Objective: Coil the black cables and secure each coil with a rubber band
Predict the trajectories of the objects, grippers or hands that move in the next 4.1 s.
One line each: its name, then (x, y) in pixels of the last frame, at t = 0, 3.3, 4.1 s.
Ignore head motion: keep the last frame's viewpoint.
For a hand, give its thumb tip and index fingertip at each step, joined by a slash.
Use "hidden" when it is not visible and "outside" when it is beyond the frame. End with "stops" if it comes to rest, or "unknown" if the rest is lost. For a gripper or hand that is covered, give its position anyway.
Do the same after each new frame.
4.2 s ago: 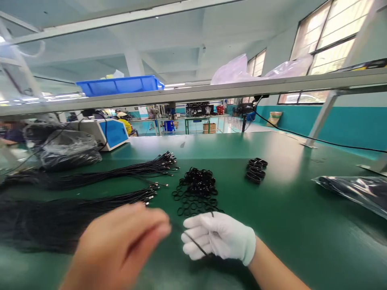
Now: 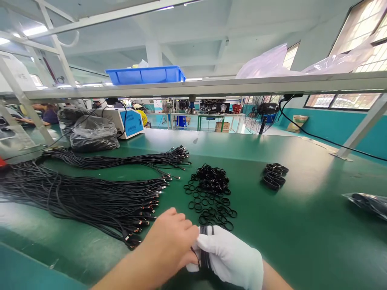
left hand: (196, 257)/(190, 246) (191, 240)/(205, 238) (188, 237)/(201, 236)

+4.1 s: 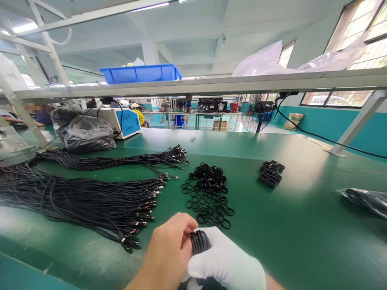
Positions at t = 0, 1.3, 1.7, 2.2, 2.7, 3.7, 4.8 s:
black cable: (200, 244) (197, 249) (201, 242) (207, 238) (212, 216) (202, 233) (211, 241)
black rubber band: hidden hidden hidden hidden (191, 217) (194, 235) (201, 258)
left hand: (184, 236)/(198, 235) (180, 241)/(190, 246) (189, 239)/(200, 230) (181, 206)/(185, 206) (192, 211)/(189, 217) (183, 250)/(197, 224) (189, 254)/(196, 270)
right hand: (190, 276)/(188, 269) (189, 286)/(189, 270) (190, 268)/(184, 264) (196, 243)/(192, 233) (201, 225)/(201, 211) (191, 254)/(195, 212) (203, 270)/(194, 230)

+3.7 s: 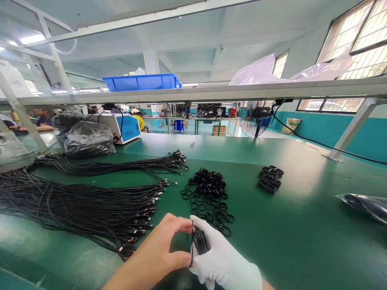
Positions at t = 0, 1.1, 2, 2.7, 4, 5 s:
black cable: (201, 242) (210, 250) (206, 241) (196, 232) (192, 239) (192, 233)
black rubber band: (192, 244) (200, 268) (206, 254) (198, 240) (194, 249) (192, 232)
left hand: (182, 260)/(196, 232) (188, 264)/(195, 282) (193, 236)/(202, 217) (194, 212)/(194, 215) (182, 229)/(191, 228) (189, 236)/(192, 217)
right hand: (190, 264)/(194, 220) (202, 281)/(193, 238) (209, 265)/(189, 243) (187, 241)/(186, 227) (187, 264)/(181, 233) (194, 233)/(184, 234)

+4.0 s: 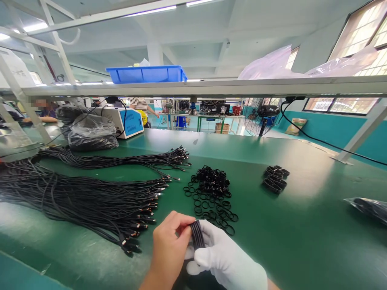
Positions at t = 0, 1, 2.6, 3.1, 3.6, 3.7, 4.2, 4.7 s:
black rubber band: (199, 246) (196, 229) hidden hidden hidden hidden hidden hidden
black cable: hidden hidden hidden hidden (61, 225) (50, 227) (74, 246) (180, 239)
left hand: (185, 226)/(195, 225) (194, 233)/(197, 215) (193, 237)/(197, 235) (124, 195)/(122, 194) (84, 208)/(82, 207) (68, 216)/(66, 217) (71, 192)/(88, 185) (143, 193)/(155, 183)
right hand: (193, 262)/(185, 230) (200, 231)/(188, 231) unknown

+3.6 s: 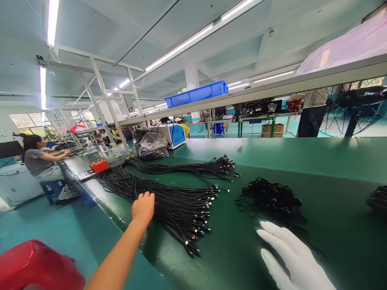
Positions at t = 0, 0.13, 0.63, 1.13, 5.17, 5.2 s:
black cable: (145, 211) (139, 211) (163, 229) (248, 251) (286, 278) (286, 273)
left hand: (156, 202)/(155, 200) (148, 206)/(147, 206) (158, 189)/(165, 185) (202, 197)/(210, 189) (246, 249)/(251, 264) (244, 250)/(248, 264)

